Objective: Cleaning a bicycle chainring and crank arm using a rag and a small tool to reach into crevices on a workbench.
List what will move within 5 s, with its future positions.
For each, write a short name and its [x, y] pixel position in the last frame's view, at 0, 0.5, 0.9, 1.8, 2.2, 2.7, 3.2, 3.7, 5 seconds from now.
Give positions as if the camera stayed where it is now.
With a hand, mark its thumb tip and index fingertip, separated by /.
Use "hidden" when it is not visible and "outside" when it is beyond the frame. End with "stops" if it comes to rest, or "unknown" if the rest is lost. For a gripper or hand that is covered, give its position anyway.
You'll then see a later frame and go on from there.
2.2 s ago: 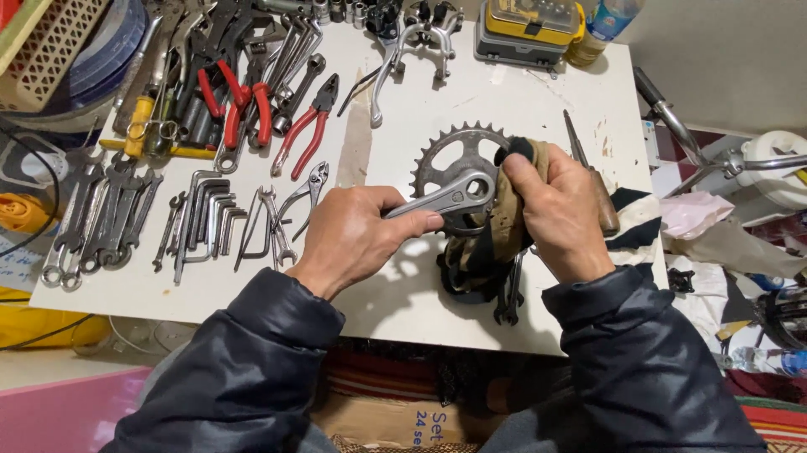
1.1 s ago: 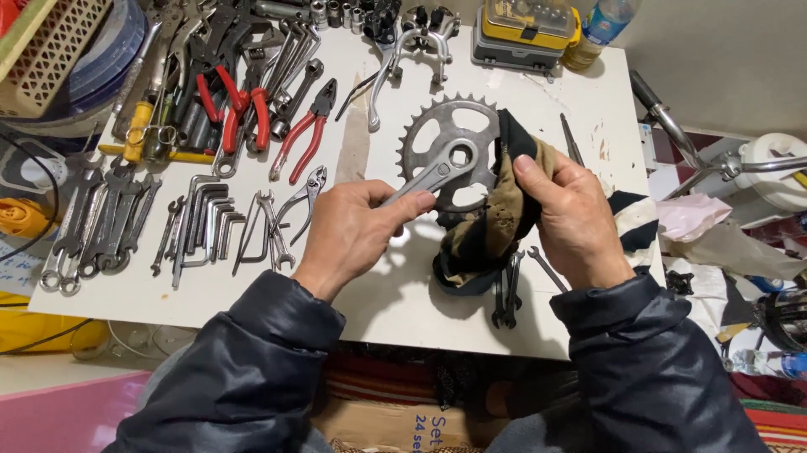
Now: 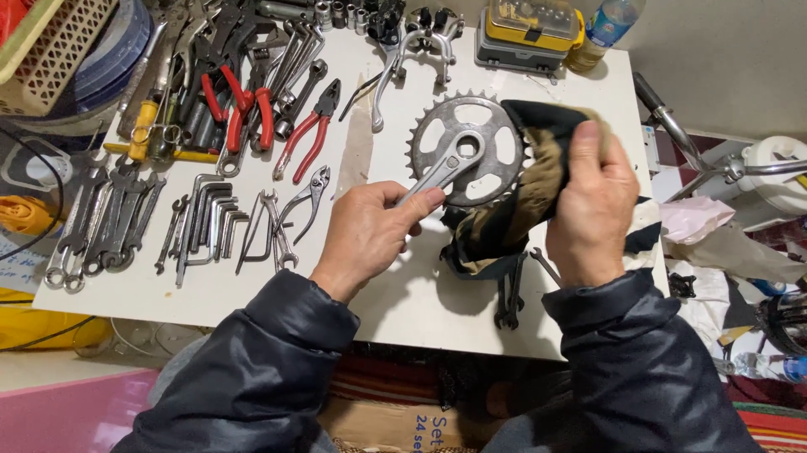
silver crank arm with chainring: [460, 155] [464, 160] [465, 164] [467, 168] [469, 169] [471, 170] [474, 174] [475, 180] [463, 157]
tan and black striped rag: [525, 195] [519, 203] [518, 205] [517, 207] [518, 207] [517, 210] [518, 211] [520, 208] [482, 244]
left hand: [441, 190]/[423, 219] [432, 197]/[433, 224] [431, 212]/[434, 225] [432, 218]/[435, 226] [432, 218]/[435, 229] [433, 219]/[434, 232] [436, 218]/[434, 227] [437, 218]/[434, 227] [436, 216]/[443, 228]
right hand: [595, 117]/[568, 122] [556, 109]/[552, 150] [544, 114]/[541, 149] [545, 119]/[545, 154] [549, 117]/[546, 152] [550, 121]/[551, 157] [543, 125]/[543, 152] [539, 122]/[538, 150] [479, 185]/[487, 194]

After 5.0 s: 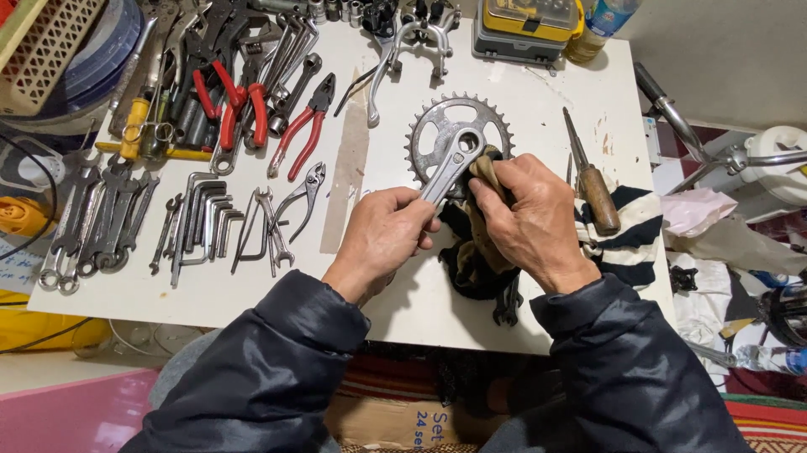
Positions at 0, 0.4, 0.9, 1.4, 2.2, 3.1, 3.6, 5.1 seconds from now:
silver crank arm with chainring: [459, 151] [458, 151] [460, 151] [457, 151] [464, 140] [480, 130] [482, 134] [485, 137]
left hand: [431, 212]/[439, 223] [429, 214]/[441, 219] [427, 215]/[440, 223] [429, 215]/[442, 221] [438, 205]/[453, 209] [454, 202]/[469, 198] [454, 206]/[468, 198] [421, 155]/[464, 189]
right hand: [476, 179]/[484, 188] [474, 182]/[480, 186] [470, 185]/[476, 196] [469, 198]/[476, 207] [471, 197]/[479, 212] [471, 182]/[475, 206] [478, 186]/[481, 210] [472, 196]/[465, 191]

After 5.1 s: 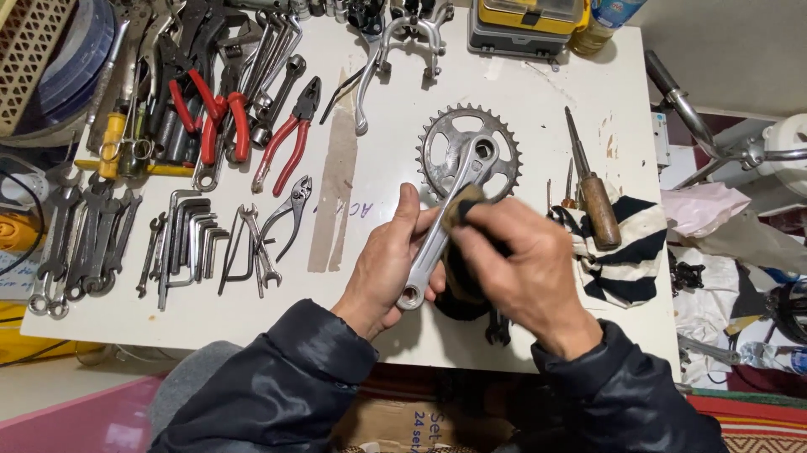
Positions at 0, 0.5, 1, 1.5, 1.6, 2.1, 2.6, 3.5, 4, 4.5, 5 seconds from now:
silver crank arm with chainring: [475, 161] [472, 176] [473, 175] [479, 180] [479, 181] [478, 182] [478, 194] [479, 183] [477, 183] [475, 182] [470, 184]
tan and black striped rag: [462, 264] [450, 268] [450, 271] [458, 272] [458, 269] [450, 273] [482, 268] [476, 265] [465, 276] [459, 280] [452, 283]
left hand: [404, 187]/[455, 211] [407, 184]/[454, 218] [407, 186]/[448, 223] [417, 183]/[458, 227] [418, 185]/[460, 228] [418, 183]/[463, 235] [430, 197]/[465, 235] [415, 189]/[457, 225] [422, 192]/[449, 222] [421, 188]/[449, 221] [411, 186]/[447, 225]
right hand: [460, 229]/[452, 224] [455, 247]/[441, 257] [462, 246]/[441, 265] [471, 237]/[451, 251] [474, 231]/[460, 247] [448, 258]/[437, 265] [511, 200]/[498, 217] [506, 209]/[499, 216] [479, 234]/[470, 248] [475, 243]/[453, 259] [456, 258]/[440, 274]

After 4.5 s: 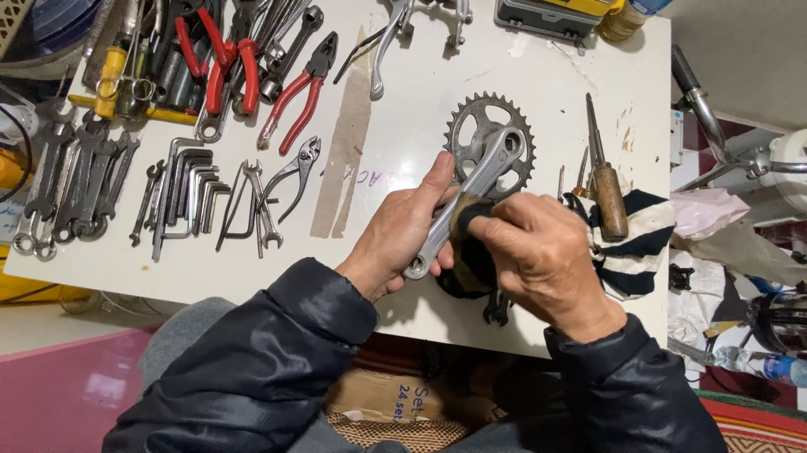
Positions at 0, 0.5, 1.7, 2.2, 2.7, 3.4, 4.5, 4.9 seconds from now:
silver crank arm with chainring: [498, 154] [494, 155] [500, 159] [464, 132] [477, 106] [449, 105] [427, 62] [428, 61]
tan and black striped rag: [468, 254] [461, 256] [466, 257] [478, 238] [511, 215] [497, 223] stops
left hand: [445, 152]/[463, 194] [436, 148]/[460, 198] [470, 176]/[471, 234] [475, 186]/[461, 184] [506, 156]/[490, 171] [477, 144]/[465, 159] [442, 101]/[432, 113] [444, 99]/[429, 104]
right hand: [489, 218]/[465, 231] [469, 230]/[451, 245] [486, 199]/[479, 205] [506, 218]/[517, 197] [462, 266]/[482, 244] [462, 277]/[480, 260] [452, 280]/[464, 255] [450, 281]/[460, 256]

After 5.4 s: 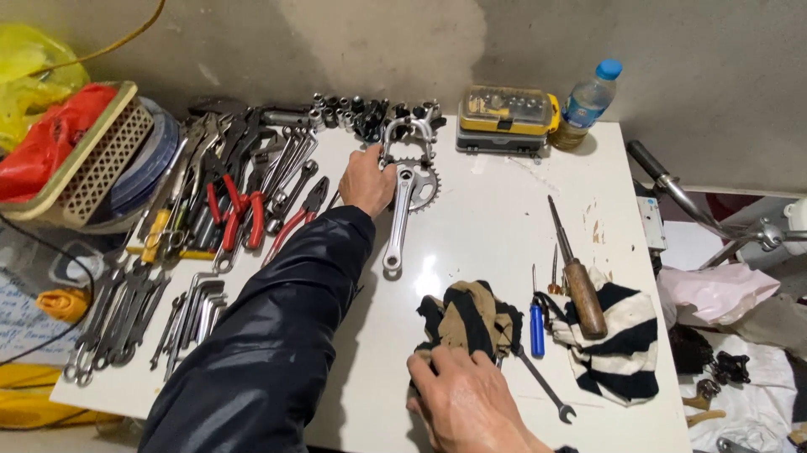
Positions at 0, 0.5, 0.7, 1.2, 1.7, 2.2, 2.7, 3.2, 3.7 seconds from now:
silver brake caliper: [411, 126] [415, 124] [414, 121] [414, 123] [414, 123] [415, 111] [485, 238] [474, 240] [410, 204]
left hand: [391, 164]/[381, 149] [385, 156]/[385, 160] [389, 150]/[384, 149] [389, 154]/[388, 148] [385, 155]/[383, 163] [393, 154]/[387, 163] [431, 275]/[429, 277] [419, 284]/[411, 260] [372, 222]/[378, 234]
right hand: [412, 397]/[415, 366] [426, 394]/[425, 364] [427, 392]/[425, 361] [422, 391]/[423, 361] [417, 393]/[421, 359] [421, 385]/[426, 343] [488, 285]/[533, 267] [461, 285]/[487, 286] [428, 311]/[461, 255]

